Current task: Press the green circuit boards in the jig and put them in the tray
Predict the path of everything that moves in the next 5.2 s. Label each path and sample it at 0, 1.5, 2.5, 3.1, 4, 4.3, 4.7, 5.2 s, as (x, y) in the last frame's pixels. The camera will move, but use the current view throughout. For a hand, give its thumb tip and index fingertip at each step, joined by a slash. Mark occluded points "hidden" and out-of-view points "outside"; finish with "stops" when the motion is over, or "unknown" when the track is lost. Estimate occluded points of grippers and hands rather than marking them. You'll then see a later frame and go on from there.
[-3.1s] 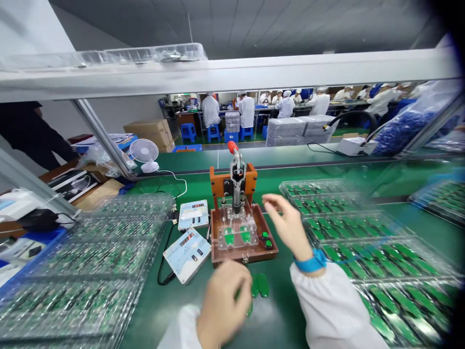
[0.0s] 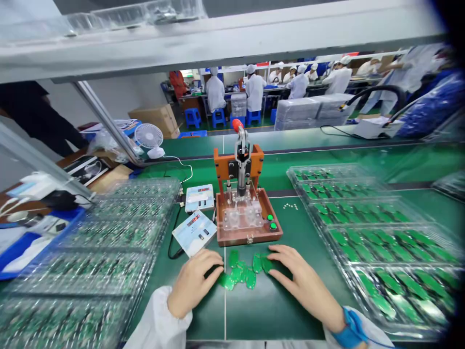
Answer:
red-handled jig lever: (237, 125) (237, 125) (237, 125) (239, 155) (245, 177) stops
green circuit board: (227, 281) (232, 223) stops
green circuit board: (267, 264) (251, 220) stops
left hand: (221, 266)/(223, 269) (231, 228)/(233, 224) (218, 222)/(217, 216) (208, 217)/(203, 212) (206, 218)/(204, 202) (206, 235)/(205, 204) (205, 235)/(203, 203) (200, 240)/(199, 205)
right hand: (271, 270)/(267, 262) (252, 225)/(248, 219) (264, 146)/(263, 135) (249, 150)/(232, 121) (248, 203)/(240, 192) stops

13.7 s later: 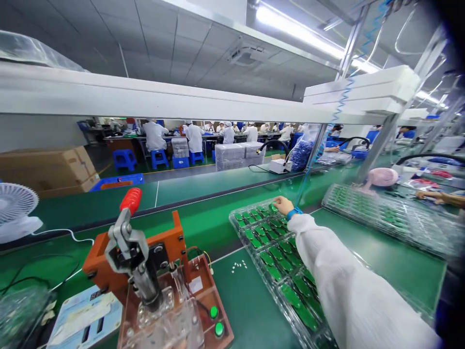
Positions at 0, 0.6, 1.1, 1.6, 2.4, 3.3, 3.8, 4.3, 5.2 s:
red-handled jig lever: (132, 201) (132, 201) (132, 201) (132, 201) (132, 201) (132, 201) (132, 201) (118, 196) outside
right hand: (268, 201)/(271, 199) (266, 196)/(270, 193) outside outside outside/(179, 341) outside/(176, 339) (211, 277)/(201, 274) (92, 159)/(106, 182) outside

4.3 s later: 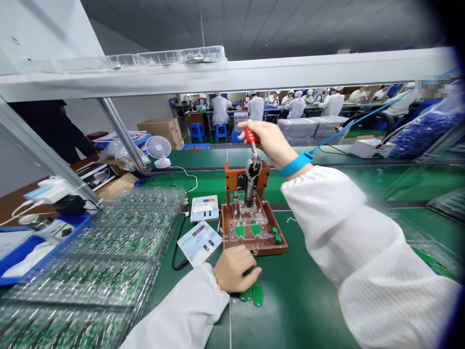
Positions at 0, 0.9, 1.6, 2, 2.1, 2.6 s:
red-handled jig lever: (249, 135) (254, 188) (257, 187) stops
left hand: (258, 267)/(254, 271) (261, 267)/(256, 271) (210, 247)/(209, 214) (212, 248)/(209, 214) (210, 247)/(207, 213) (207, 251)/(203, 214)
right hand: (244, 112)/(238, 129) (259, 212)/(254, 198) (259, 212)/(257, 196) stops

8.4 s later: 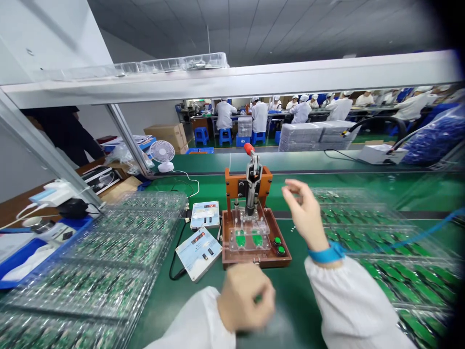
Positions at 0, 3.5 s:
left hand: (271, 290)/(269, 301) (257, 273)/(268, 262)
right hand: (281, 190)/(279, 183) (393, 219)/(371, 216)

